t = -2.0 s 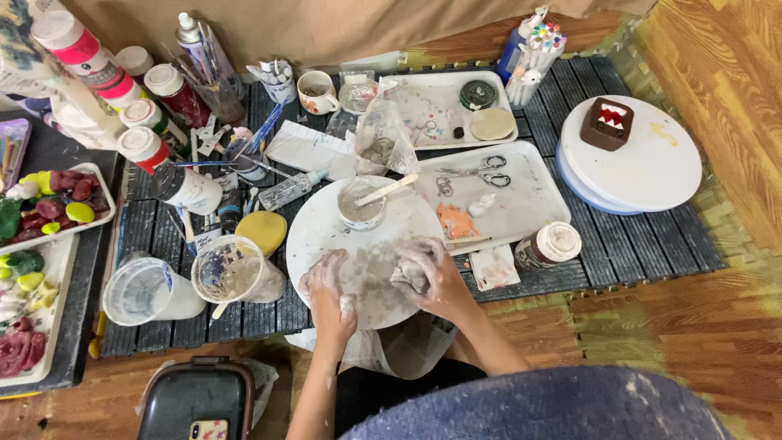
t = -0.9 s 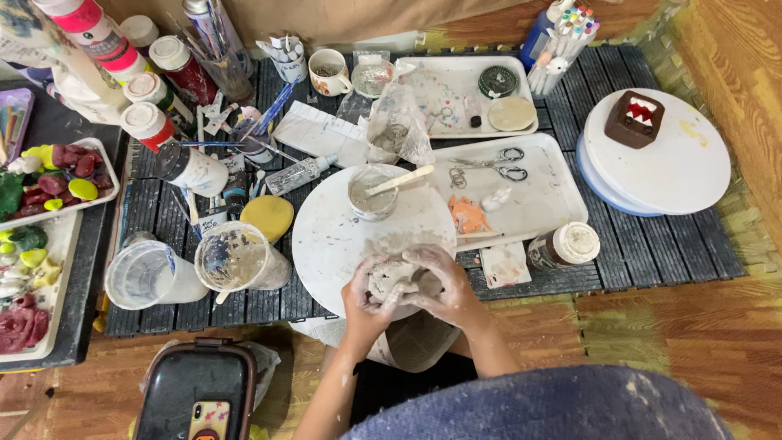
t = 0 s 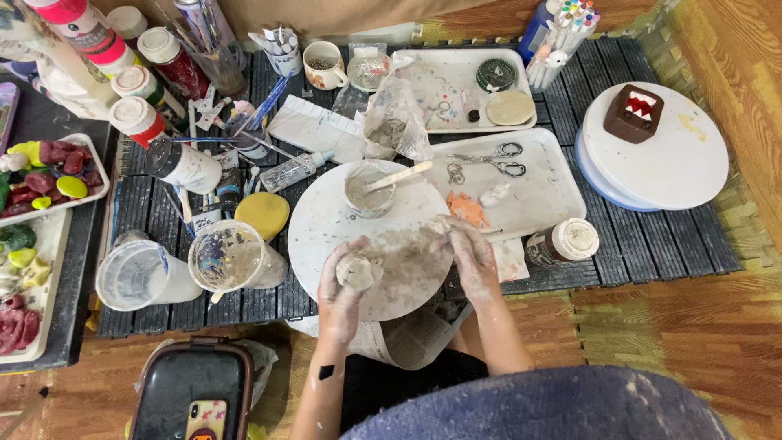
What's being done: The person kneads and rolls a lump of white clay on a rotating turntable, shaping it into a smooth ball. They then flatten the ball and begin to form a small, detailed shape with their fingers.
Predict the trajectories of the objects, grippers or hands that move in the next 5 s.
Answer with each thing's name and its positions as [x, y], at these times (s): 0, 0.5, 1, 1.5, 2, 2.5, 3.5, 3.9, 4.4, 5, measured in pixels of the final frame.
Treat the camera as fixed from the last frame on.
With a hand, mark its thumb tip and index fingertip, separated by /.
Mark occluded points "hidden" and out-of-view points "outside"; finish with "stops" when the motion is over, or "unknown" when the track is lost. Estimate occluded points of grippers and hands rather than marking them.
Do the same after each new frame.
lump of white clay: [356, 271] [314, 296] [391, 272] [392, 284] [373, 289] [355, 282] [359, 282] [404, 275] [401, 271] [384, 261]
left hand: [363, 279]/[348, 242] [282, 280]/[316, 275] [356, 278]/[386, 250] [382, 258]/[382, 218] [339, 273]/[346, 210] [284, 283]/[344, 210] [358, 253]/[334, 210] [356, 298]/[369, 230] [354, 288]/[383, 226] [355, 245]/[344, 187]
right hand: [454, 236]/[444, 222] [415, 243]/[415, 225] [441, 264]/[406, 231] [412, 274]/[404, 234] [376, 384]/[374, 286] [372, 336]/[378, 248] [380, 349]/[372, 256] [395, 298]/[410, 208] [399, 275]/[407, 192] [401, 321]/[403, 235]

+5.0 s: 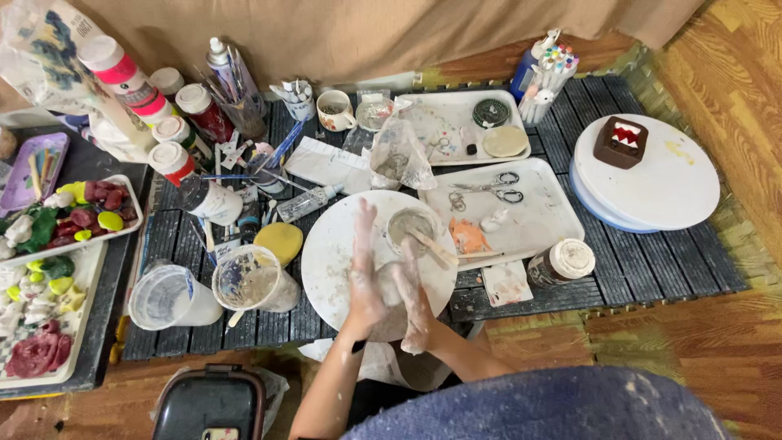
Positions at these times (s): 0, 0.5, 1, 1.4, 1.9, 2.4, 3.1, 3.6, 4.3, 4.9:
lump of white clay: [389, 285] [390, 297] [385, 298] [376, 294] [389, 295] [421, 275] [386, 273] [391, 276] [365, 281] [391, 275]
left hand: [362, 270]/[353, 220] [393, 280]/[372, 227] [345, 275]/[363, 223] [355, 273]/[381, 241] [387, 291]/[367, 239] [413, 307]/[396, 249] [365, 248]/[364, 207] [374, 264]/[380, 220] [313, 271]/[323, 215] [307, 304]/[306, 234]
right hand: [405, 342]/[406, 260] [406, 338]/[417, 260] [391, 353]/[392, 299] [383, 321]/[406, 268] [405, 306]/[420, 234] [443, 256]/[435, 201] [413, 303]/[408, 229] [415, 290]/[409, 219] [385, 309]/[373, 233] [414, 258]/[393, 256]

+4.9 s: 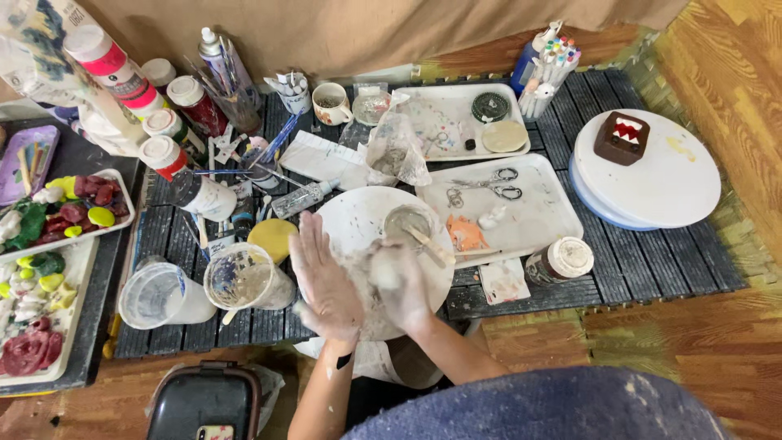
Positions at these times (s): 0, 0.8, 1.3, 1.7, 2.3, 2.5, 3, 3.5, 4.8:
lump of white clay: [386, 269] [359, 266] [374, 274] [350, 266] [332, 270] [341, 271] [367, 275] [379, 274] [337, 281]
left hand: [301, 300]/[300, 228] [380, 284]/[347, 245] [396, 290]/[364, 248] [351, 272]/[341, 243] [324, 275]/[323, 247] [329, 275]/[332, 248] [368, 286]/[362, 252] [385, 290]/[367, 253] [313, 270]/[331, 262]
right hand: [410, 252]/[388, 249] [390, 276]/[390, 249] [397, 277]/[400, 259] [398, 275]/[402, 272] [400, 295]/[400, 276] [405, 283]/[414, 266] [385, 291]/[379, 266] [403, 281]/[404, 269] [418, 260]/[421, 238]

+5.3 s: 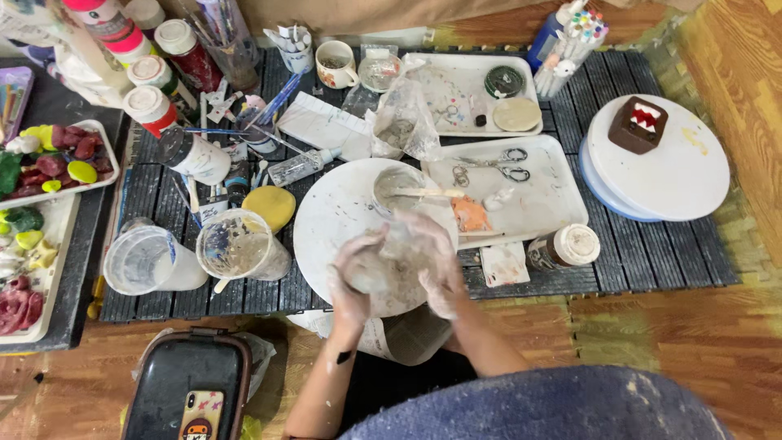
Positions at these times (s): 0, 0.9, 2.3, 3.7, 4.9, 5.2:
lump of white clay: [365, 273] [397, 268] [416, 259] [387, 260] [357, 268] [395, 266]
left hand: [335, 265]/[377, 238] [362, 265]/[380, 200] [405, 281]/[396, 220] [336, 261]/[378, 202] [334, 237]/[355, 237] [365, 257]/[388, 232]
right hand: [406, 273]/[408, 226] [414, 292]/[407, 208] [462, 251]/[435, 167] [401, 301]/[391, 231] [496, 237]/[468, 210] [427, 248]/[397, 218]

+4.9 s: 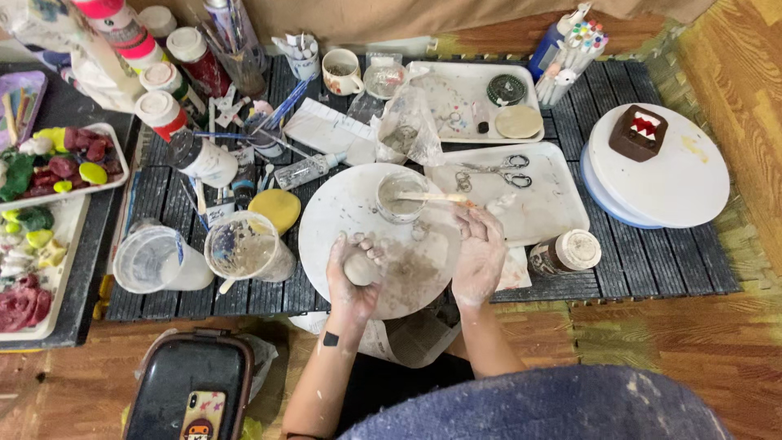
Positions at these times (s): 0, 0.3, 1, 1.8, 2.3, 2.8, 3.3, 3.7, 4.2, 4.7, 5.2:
lump of white clay: [360, 268] [398, 266] [417, 277] [427, 263] [404, 252] [342, 264] [349, 274] [352, 274] [349, 274] [418, 268] [416, 296]
left hand: [338, 236]/[359, 237] [368, 257]/[392, 233] [396, 287]/[397, 210] [398, 279]/[423, 224] [431, 268]/[407, 221] [350, 267]/[326, 240] [358, 278]/[331, 249] [359, 278]/[332, 250] [356, 278]/[330, 248] [407, 298]/[391, 232] [406, 302]/[390, 235]
right hand: [500, 240]/[472, 212] [431, 250]/[401, 219] [449, 263]/[410, 209] [494, 275]/[506, 194] [462, 227]/[441, 213] [443, 234]/[456, 225] [431, 233]/[440, 224] [419, 242]/[427, 223] [430, 238]/[437, 226] [439, 248]/[414, 233] [444, 312]/[416, 236]

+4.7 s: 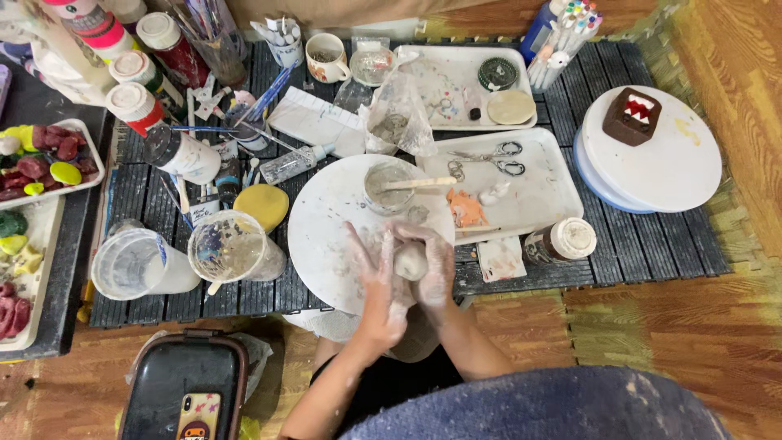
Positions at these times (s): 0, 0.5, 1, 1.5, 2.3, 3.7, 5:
lump of white clay: [411, 262] [409, 292] [403, 278] [420, 269] [388, 257] [333, 254] [321, 253]
clay-smeared white turntable: [371, 236] [371, 236] [371, 236] [371, 236] [371, 236] [372, 235] [354, 224]
left hand: [400, 294]/[382, 226] [399, 298]/[381, 229] [366, 298]/[370, 220] [416, 288]/[400, 227] [376, 238]/[376, 199] [357, 252]/[339, 232] [225, 288]/[213, 281]
right hand: [431, 240]/[405, 225] [437, 308]/[407, 230] [422, 300]/[414, 226] [464, 256]/[453, 180] [430, 268]/[421, 188] [426, 235]/[422, 213] [365, 249]/[361, 229]

